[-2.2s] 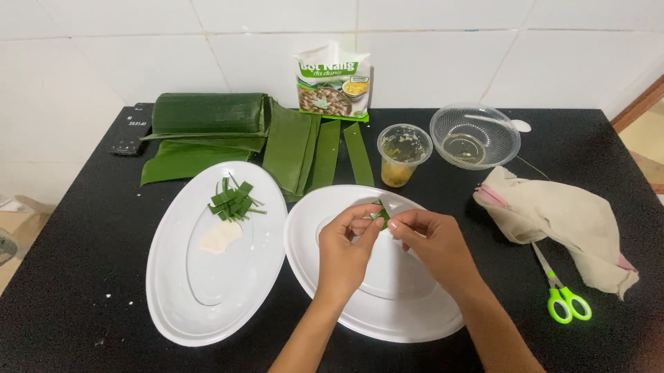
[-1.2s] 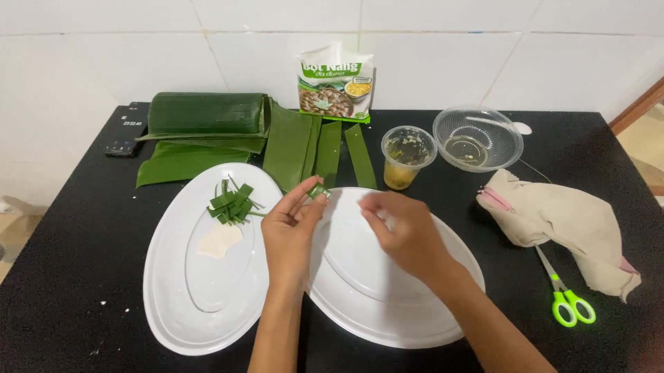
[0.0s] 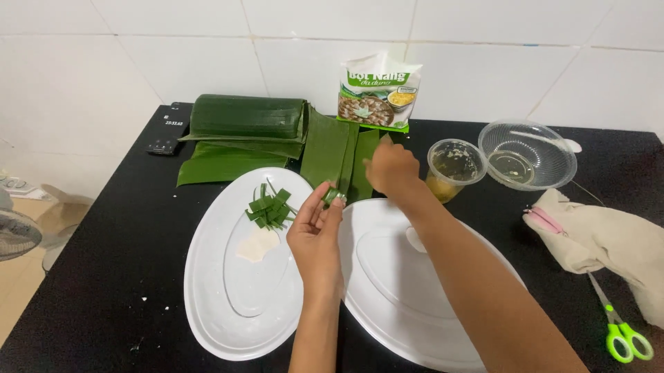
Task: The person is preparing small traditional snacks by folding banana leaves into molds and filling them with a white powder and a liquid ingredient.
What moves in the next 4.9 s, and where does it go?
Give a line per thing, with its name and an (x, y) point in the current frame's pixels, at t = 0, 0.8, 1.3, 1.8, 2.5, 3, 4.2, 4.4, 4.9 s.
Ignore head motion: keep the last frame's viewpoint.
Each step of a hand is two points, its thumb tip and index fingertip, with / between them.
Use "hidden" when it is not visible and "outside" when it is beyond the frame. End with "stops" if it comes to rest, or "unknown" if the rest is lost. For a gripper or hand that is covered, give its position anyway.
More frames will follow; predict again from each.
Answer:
small folded banana leaf packet: (333, 197) (319, 194) (319, 197) (306, 192) hidden hidden hidden hidden hidden
wide banana leaf sheet: (326, 151) (338, 157) (371, 160) (372, 148) (380, 238) (458, 309) (263, 160) stops
left hand: (338, 207)/(325, 191) (324, 200)/(310, 184) (324, 200)/(310, 185) (322, 196)/(313, 183) (351, 222)/(355, 230) (409, 261)/(357, 294) (238, 139)/(223, 144) (229, 146)/(228, 153) (232, 151)/(236, 159)
right hand: (366, 162)/(386, 154) (366, 155)/(374, 150) (389, 131)/(385, 125) (407, 146)/(407, 126) (417, 245)/(412, 229) (455, 236)/(446, 235) (358, 169)/(371, 152) (367, 165)/(374, 151) (373, 155)/(367, 152)

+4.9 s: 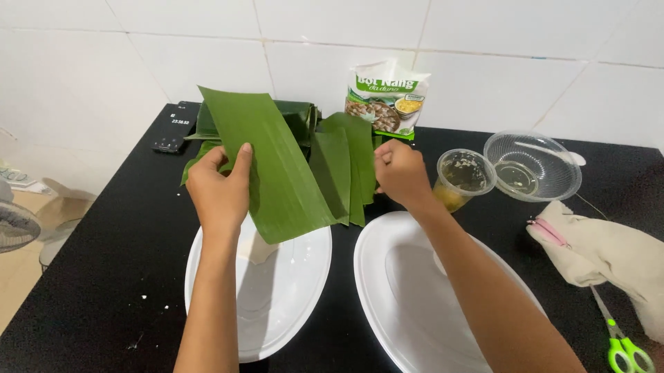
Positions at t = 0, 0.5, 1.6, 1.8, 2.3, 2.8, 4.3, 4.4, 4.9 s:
wide banana leaf sheet: (270, 166) (305, 173) (421, 215) (455, 308) outside outside (470, 368) (467, 369) outside
wide banana leaf sheet: (355, 161) (387, 105) (397, 169) (401, 193) stops
left hand: (240, 154)/(244, 161) (284, 155)/(269, 158) (356, 166)/(351, 169) (400, 211)/(391, 196) (466, 271)/(460, 264) (453, 277)/(449, 275) (452, 254)/(449, 258) (447, 256)/(445, 263) (456, 262)/(453, 273)
right hand: (379, 162)/(373, 158) (435, 137)/(427, 129) (473, 280)/(455, 261) (532, 247)/(519, 220) (469, 271)/(452, 263) (470, 267)/(454, 263) (456, 248)/(444, 252) (458, 252)/(444, 254) (458, 260)/(446, 264)

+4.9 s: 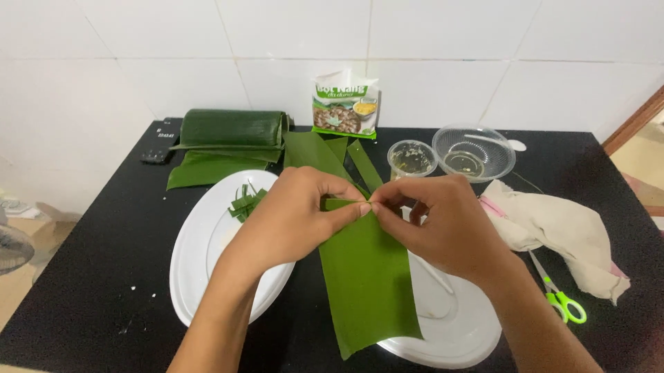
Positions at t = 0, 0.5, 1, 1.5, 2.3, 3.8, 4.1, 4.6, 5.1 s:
wide banana leaf sheet: (368, 278) (375, 251) (388, 243) (387, 238) (258, 195) (318, 125) stops
narrow banana leaf strip: hidden hidden hidden hidden (553, 260) (409, 264) (404, 217) (394, 203) (393, 200)
left hand: (370, 206)/(373, 219) (369, 191)/(363, 206) (366, 190)/(367, 194) (360, 195)/(362, 195) (187, 133)/(185, 129) (384, 192)/(379, 187) (393, 152)/(391, 147) (384, 149)/(388, 142) (392, 150)/(399, 142)
right hand: (376, 208)/(369, 213) (378, 192)/(373, 195) (380, 178)/(375, 182) (371, 184)/(365, 175) (593, 185)/(581, 190) (408, 211)/(403, 206) (404, 165)/(400, 148) (401, 155)/(394, 140) (400, 156)/(399, 143)

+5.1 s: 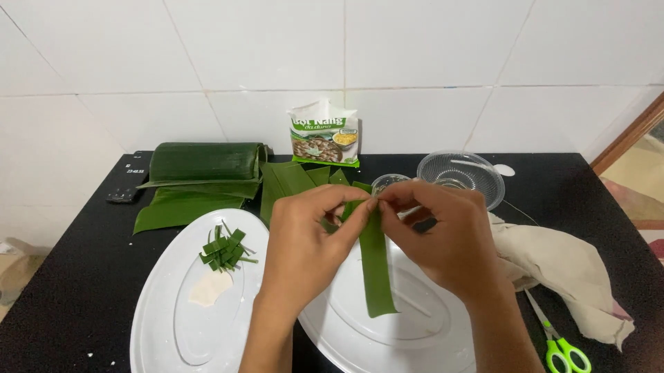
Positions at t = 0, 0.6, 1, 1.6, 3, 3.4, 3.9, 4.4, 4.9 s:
small folded banana leaf packet: hidden hidden hidden hidden (366, 274) (367, 276) (358, 256) (365, 259) (364, 259)
narrow banana leaf strip: (375, 257) (377, 235) hidden hidden (294, 218) stops
thin banana leaf tie: hidden (395, 206) (450, 191) (388, 250) (361, 269) (363, 273) (352, 280) (363, 276) (363, 273)
left hand: (368, 208)/(376, 200) (360, 226)/(365, 225) unknown
right hand: (379, 211)/(378, 195) (407, 180)/(402, 187) (475, 167)/(467, 174) (406, 206)/(399, 188) (367, 220)/(362, 210) (368, 219)/(361, 211) (367, 285)/(358, 274) (378, 300)/(365, 308) (370, 310)/(384, 290)

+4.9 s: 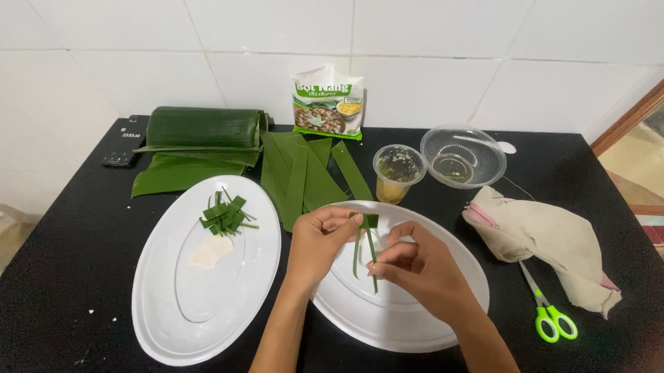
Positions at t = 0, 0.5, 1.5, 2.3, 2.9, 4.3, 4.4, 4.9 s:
small folded banana leaf packet: (368, 221) (372, 219) (387, 267) (385, 266) (381, 240) (382, 266) (382, 273) (377, 273)
thin banana leaf tie: (366, 234) (366, 236) (376, 267) (375, 266) (383, 243) (384, 263) (384, 268) (385, 254)
left hand: (362, 219)/(364, 218) (361, 217)/(365, 214) (380, 265)/(378, 256) (382, 261)/(382, 255) (383, 253)/(380, 248) (383, 280)/(371, 279) (381, 283)/(372, 279) (373, 261)/(374, 258)
right hand: (373, 269)/(387, 252) (371, 257)/(369, 255) (382, 243)/(386, 227) (383, 258)/(378, 249) (384, 235)/(385, 234) (382, 275)/(382, 283) (383, 280)/(379, 285) (386, 272)/(382, 269)

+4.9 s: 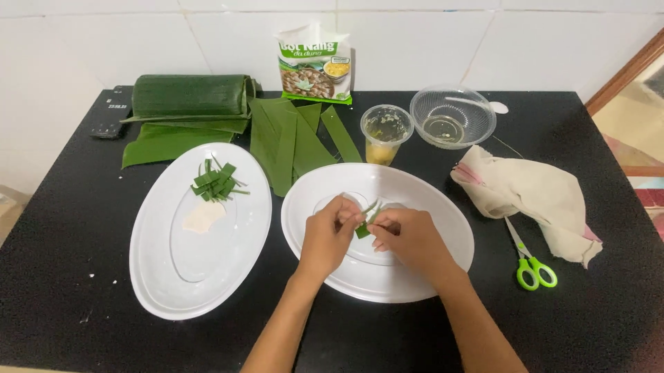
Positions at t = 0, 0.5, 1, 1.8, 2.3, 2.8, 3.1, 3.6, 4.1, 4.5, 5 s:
small folded banana leaf packet: (363, 230) (365, 234) (363, 232) (364, 233) (366, 230) (368, 227) (359, 211) (354, 207) stops
thin banana leaf tie: (371, 212) (364, 215) (360, 212) (363, 218) (364, 221) (371, 217) (368, 210) (354, 205) (352, 208) stops
left hand: (360, 218)/(360, 216) (367, 223)/(365, 223) (362, 216)/(364, 225) (366, 221)/(366, 222) (359, 227)/(360, 227) (358, 232)/(354, 233) (339, 219)/(342, 219) (325, 205)/(330, 206) (325, 207)/(330, 208) (330, 204)/(331, 208) (344, 209)/(330, 202)
right hand: (372, 229)/(369, 227) (371, 222)/(369, 217) (370, 227)/(364, 224) (370, 224)/(369, 222) (370, 224)/(362, 211) (381, 212)/(378, 212) (384, 210)/(379, 210) (376, 216)/(366, 216) (377, 221)/(358, 216) (383, 218)/(354, 211) (379, 220)/(351, 212)

